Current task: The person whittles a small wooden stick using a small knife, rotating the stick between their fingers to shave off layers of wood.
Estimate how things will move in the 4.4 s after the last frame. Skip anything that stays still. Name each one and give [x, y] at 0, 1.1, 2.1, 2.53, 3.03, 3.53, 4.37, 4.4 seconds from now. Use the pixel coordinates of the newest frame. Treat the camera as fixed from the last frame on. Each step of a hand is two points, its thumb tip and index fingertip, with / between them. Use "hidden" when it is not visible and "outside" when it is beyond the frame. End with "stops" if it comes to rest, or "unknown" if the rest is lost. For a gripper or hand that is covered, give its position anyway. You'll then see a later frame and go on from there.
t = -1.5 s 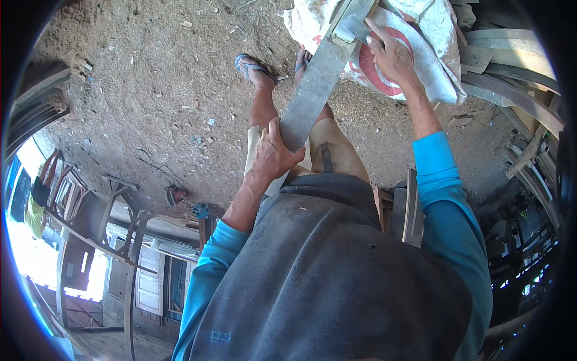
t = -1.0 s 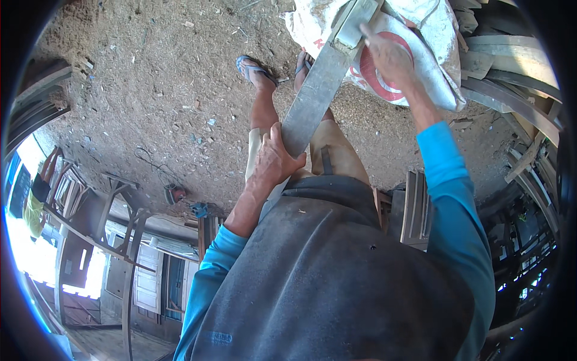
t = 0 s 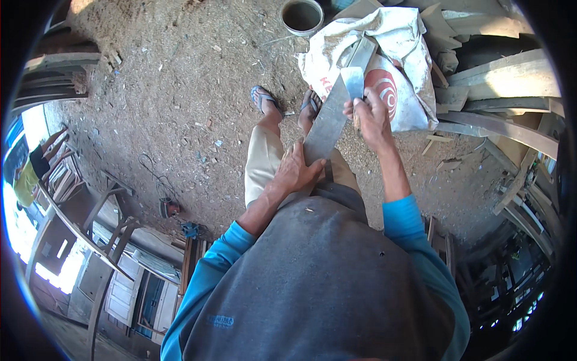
small knife: [354, 90] [290, 129] [286, 126] [294, 127] [322, 120] [373, 159] [350, 211] [347, 210]
long plank with sharpening stone: [333, 116] [256, 195] [256, 195] [256, 195] [294, 155] [344, 151] outside [440, 0]
left hand: [323, 163]/[299, 138] [256, 124]/[287, 112] [256, 120]/[277, 129] [269, 123]/[286, 127] [296, 160]/[279, 137] [295, 150]/[296, 120] unknown
right hand: [358, 95]/[351, 95] [301, 142]/[292, 123] [302, 141]/[293, 115] [312, 139]/[298, 114] [326, 130]/[324, 116] [373, 165]/[374, 153] [347, 218]/[346, 215] [342, 219]/[340, 217]

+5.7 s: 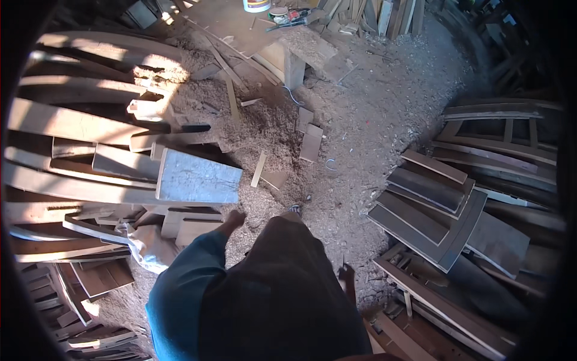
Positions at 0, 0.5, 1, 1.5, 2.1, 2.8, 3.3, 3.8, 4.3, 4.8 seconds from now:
small knife: [344, 262] [406, 178] [439, 107] hidden hidden [359, 33] [350, 58] stops
small wooden stick: hidden hidden hidden hidden [282, 31] [317, 44] [342, 75] [343, 71] [340, 70] [341, 67]
left hand: [252, 226]/[251, 226] [359, 125]/[355, 127] [339, 66]/[336, 71] [299, 29]/[295, 28] [286, 32]/[284, 35] [328, 48]/[328, 47] [357, 76]/[355, 78] [352, 69]/[350, 73] [347, 69]/[347, 68] [347, 67]/[350, 65]
right hand: [348, 272]/[351, 269] [387, 225]/[387, 224] [436, 108]/[434, 107] [418, 106]/[417, 106] [393, 59]/[391, 61] [360, 34]/[356, 36] [356, 56]/[349, 58] [358, 60]/[351, 63] [358, 56]/[352, 60] [355, 55]/[351, 60]

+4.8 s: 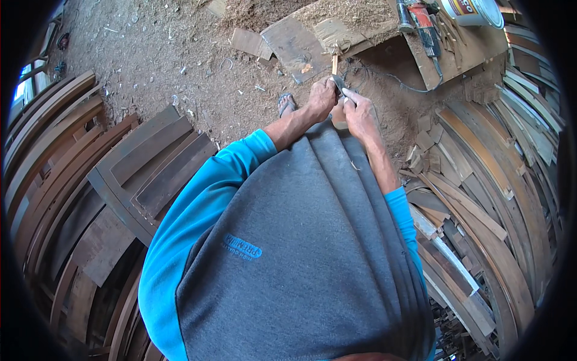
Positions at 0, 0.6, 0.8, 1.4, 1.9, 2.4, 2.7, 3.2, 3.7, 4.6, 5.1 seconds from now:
left hand: [332, 80]/[338, 90] [336, 81]/[334, 85] [334, 84]/[332, 85] [328, 82]/[335, 88] [342, 91]/[340, 87] [345, 90]/[341, 87] [339, 80]/[337, 85] [338, 82]/[335, 87] [338, 79]/[336, 85] [342, 88]/[337, 86] [336, 89]/[333, 85]
right hand: [347, 99]/[344, 92] [348, 94]/[345, 87] [347, 97]/[344, 92] [347, 101]/[343, 95] [352, 97]/[348, 88] [356, 92]/[351, 84] [356, 92]/[353, 87] [356, 90]/[352, 87] [354, 86]/[351, 84] [355, 89]/[351, 88] [351, 92]/[348, 87]

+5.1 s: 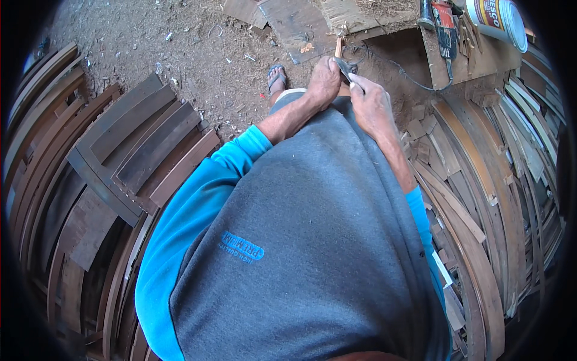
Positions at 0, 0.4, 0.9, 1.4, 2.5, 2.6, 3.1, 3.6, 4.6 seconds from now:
small knife: [346, 72] [348, 65] [349, 61] [350, 48] [343, 65] [343, 64] [347, 52] [340, 61] [339, 61]
left hand: [337, 73]/[334, 68] [338, 63]/[338, 68] [341, 60]/[338, 65] [341, 58]/[341, 66] [335, 61]/[342, 74] [335, 59]/[340, 71] [342, 67]/[338, 70] [329, 56]/[335, 70] [333, 58]/[338, 68]
right hand: [356, 83]/[352, 76] [360, 76]/[353, 68] [358, 74]/[353, 69] [358, 56]/[356, 50] [353, 74]/[349, 68] [352, 73]/[348, 67] [353, 62]/[348, 59] [349, 73]/[344, 70] [351, 72]/[345, 69]

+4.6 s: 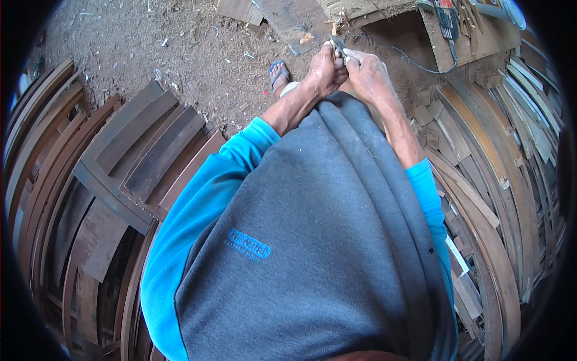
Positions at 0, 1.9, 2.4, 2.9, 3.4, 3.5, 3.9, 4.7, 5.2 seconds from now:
small knife: [340, 48] [345, 48] [339, 39] [338, 22] [348, 56] [348, 56] [346, 62] [343, 60] [342, 54]
small wooden stick: [334, 38] [315, 43] [316, 44] [329, 47] [334, 38] stops
left hand: [333, 46]/[339, 56] [312, 47]/[329, 56] [303, 40]/[332, 49] [311, 60]/[318, 65] [332, 51]/[341, 49] [333, 50]/[342, 49] [337, 52]/[345, 53] stops
right hand: [353, 58]/[346, 56] [338, 53]/[341, 49] [335, 62]/[341, 53] [346, 42]/[352, 29] [354, 74]/[355, 60] [353, 75]/[353, 61] [356, 78]/[352, 68] [349, 79]/[349, 67] [347, 72]/[347, 62]

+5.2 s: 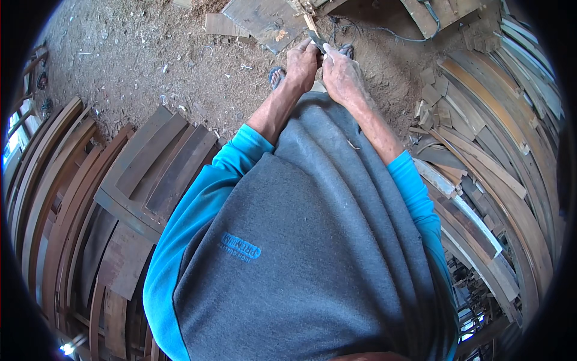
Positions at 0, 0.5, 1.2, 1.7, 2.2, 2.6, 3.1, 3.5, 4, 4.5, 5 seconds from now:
small knife: [318, 42] [319, 39] [317, 29] [328, 37] [321, 43] [319, 40] [316, 24] [320, 44] [322, 38] [321, 40] [318, 25]
left hand: [315, 43]/[325, 44] [314, 38]/[324, 41] [317, 37]/[326, 38] [311, 37]/[319, 38] [313, 40]/[323, 41] [312, 40]/[321, 42] [312, 38]/[320, 39] [309, 39]/[316, 35] stops
right hand: [326, 58]/[327, 49] [330, 56]/[329, 48] [324, 38]/[325, 39] [342, 48]/[338, 39] [335, 59]/[331, 51] [330, 53]/[328, 48] [327, 33]/[324, 31] [332, 59]/[330, 49] [332, 49]/[330, 43] [332, 54]/[330, 46] [328, 33]/[327, 29]

